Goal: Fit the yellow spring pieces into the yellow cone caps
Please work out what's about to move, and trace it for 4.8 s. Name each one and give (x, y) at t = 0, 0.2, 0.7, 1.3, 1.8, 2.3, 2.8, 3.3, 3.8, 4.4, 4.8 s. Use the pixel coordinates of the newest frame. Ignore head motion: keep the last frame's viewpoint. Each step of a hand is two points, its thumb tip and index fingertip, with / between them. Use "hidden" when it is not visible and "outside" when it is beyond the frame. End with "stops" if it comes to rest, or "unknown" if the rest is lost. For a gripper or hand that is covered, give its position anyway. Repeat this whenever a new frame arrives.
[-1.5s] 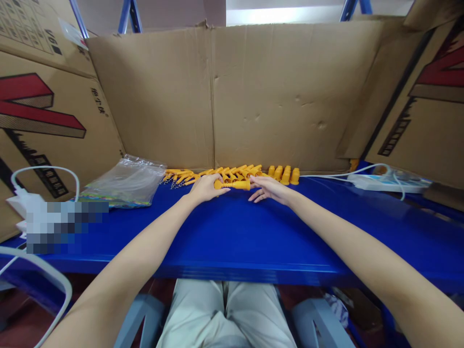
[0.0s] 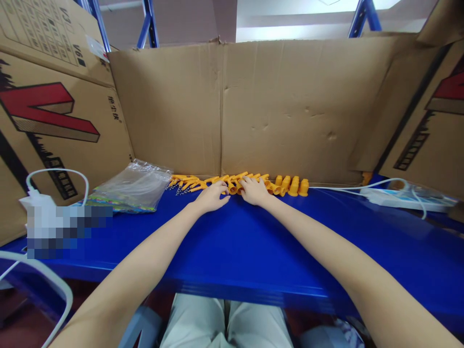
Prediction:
yellow cone cap: (278, 182) (278, 182) (279, 180) (280, 175) (285, 192) (271, 194) (268, 195) (267, 194) (258, 197) (236, 198) (237, 201)
yellow T-handled spring piece: hidden hidden hidden hidden hidden hidden (188, 183) (191, 166) (201, 169) (208, 172) (212, 172)
left hand: (229, 196)/(229, 197) (229, 197)/(229, 199) (229, 199)/(229, 200) (229, 199)/(229, 201) (230, 201)/(229, 203) (218, 191)/(219, 192) (196, 191)/(196, 187) (190, 173)/(193, 174) (208, 165)/(215, 169) (208, 161)/(218, 163) (213, 165)/(224, 166)
right hand: (241, 190)/(238, 184) (239, 177)/(238, 180) (278, 181)/(275, 180) (283, 176)/(280, 171) (284, 193)/(283, 191) (263, 200)/(269, 199) (260, 199)/(267, 198) (260, 199)/(267, 199) (261, 201)/(261, 196) (235, 203)/(237, 203) (231, 204)/(233, 205)

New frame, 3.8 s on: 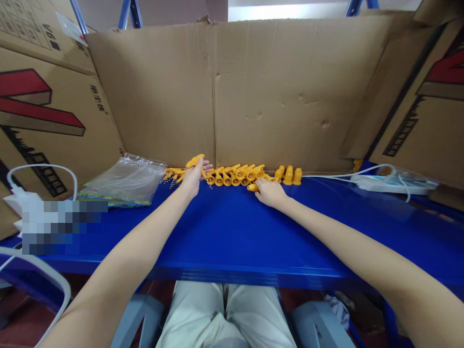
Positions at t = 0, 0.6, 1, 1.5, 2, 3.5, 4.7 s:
yellow cone cap: (253, 188) (231, 189) (231, 191) (237, 188) (235, 188) (240, 185) (242, 185)
yellow T-handled spring piece: (195, 161) (202, 164) (206, 165) (219, 176) (216, 186) (221, 185) (221, 184)
left hand: (202, 157)/(209, 161) (201, 153)/(212, 155) (207, 156)/(218, 157) (224, 177)/(216, 165) (215, 191)/(215, 187) (220, 188)/(219, 185) (225, 189)/(221, 184)
right hand: (256, 191)/(256, 186) (230, 195)/(232, 194) (227, 195)/(229, 196) (233, 194)/(232, 191) (232, 194)/(233, 182) (243, 170)/(247, 189) (236, 189)/(234, 183)

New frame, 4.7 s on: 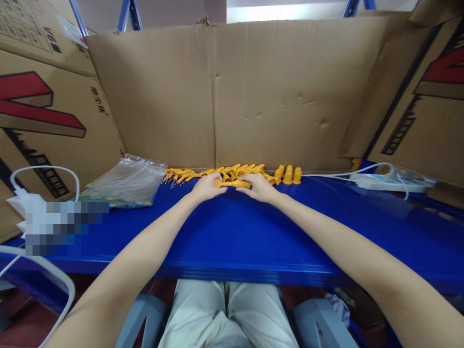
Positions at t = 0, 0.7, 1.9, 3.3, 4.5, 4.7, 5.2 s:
yellow cone cap: (242, 185) (244, 185) (243, 184) (243, 183) (232, 176) stops
yellow T-handled spring piece: (222, 184) (222, 183) (222, 183) (223, 182) (227, 170) stops
left hand: (226, 189)/(221, 184) (227, 188)/(221, 184) (227, 189)/(221, 185) (229, 187)/(223, 180) (225, 187)/(223, 191) (225, 188)/(223, 192) (227, 191)/(225, 194)
right hand: (236, 189)/(235, 183) (236, 189)/(237, 187) (235, 186)/(238, 189) (240, 179)/(243, 182) unknown

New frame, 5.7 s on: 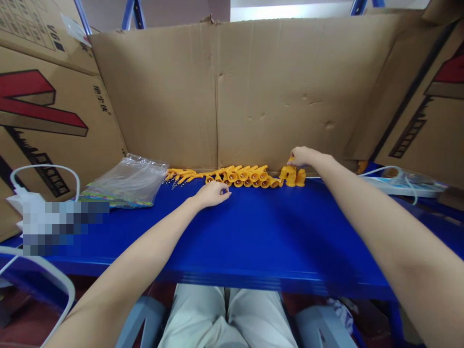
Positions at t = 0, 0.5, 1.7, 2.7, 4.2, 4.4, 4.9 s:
yellow cone cap: (291, 161) (278, 185) (274, 185) (273, 185) (250, 188) stops
yellow T-handled spring piece: hidden hidden (175, 173) (184, 169) (215, 183) (221, 190) (223, 190)
left hand: (229, 193)/(227, 196) (230, 194)/(228, 197) (191, 180)/(190, 177) (188, 163)/(185, 164) (213, 186)/(212, 184) (217, 192)/(217, 189) (218, 193)/(218, 189)
right hand: (289, 166)/(292, 164) (271, 192)/(275, 191) (267, 191)/(273, 191) (267, 191)/(273, 190) (246, 195)/(252, 192) (252, 192)/(250, 185) (257, 188)/(251, 186)

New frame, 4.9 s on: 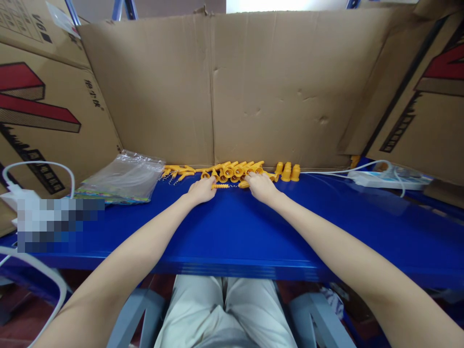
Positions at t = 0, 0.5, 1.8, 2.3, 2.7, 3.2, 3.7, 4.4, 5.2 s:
left hand: (214, 189)/(215, 185) (213, 188)/(215, 184) (217, 189)/(217, 183) (216, 189)/(217, 185) (218, 190)/(219, 185) (224, 189)/(222, 182) stops
right hand: (252, 183)/(247, 182) (251, 186)/(244, 182) (241, 173)/(246, 191) (241, 172)/(244, 190) (237, 189)/(235, 184) (237, 189)/(239, 189) (236, 189)/(237, 185) (235, 190)/(238, 186) (235, 178)/(243, 185)

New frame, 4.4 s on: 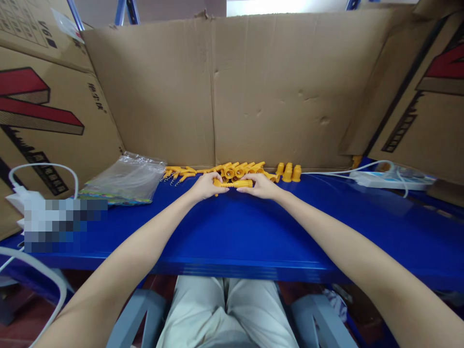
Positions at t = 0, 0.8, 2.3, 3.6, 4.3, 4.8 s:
yellow cone cap: (244, 184) (242, 184) (240, 183) (269, 152) (239, 166) (239, 171)
yellow T-handled spring piece: (221, 184) (222, 183) (220, 183) (257, 146) (235, 158) (237, 161)
left hand: (228, 190)/(220, 184) (229, 190)/(222, 183) (225, 189)/(219, 183) (225, 188)/(227, 184) (227, 191)/(228, 191) (228, 193)/(227, 194)
right hand: (236, 190)/(239, 186) (236, 179)/(244, 186) (242, 178)/(243, 179) (267, 153)/(265, 149) (240, 165)/(235, 164) (267, 147)/(267, 152)

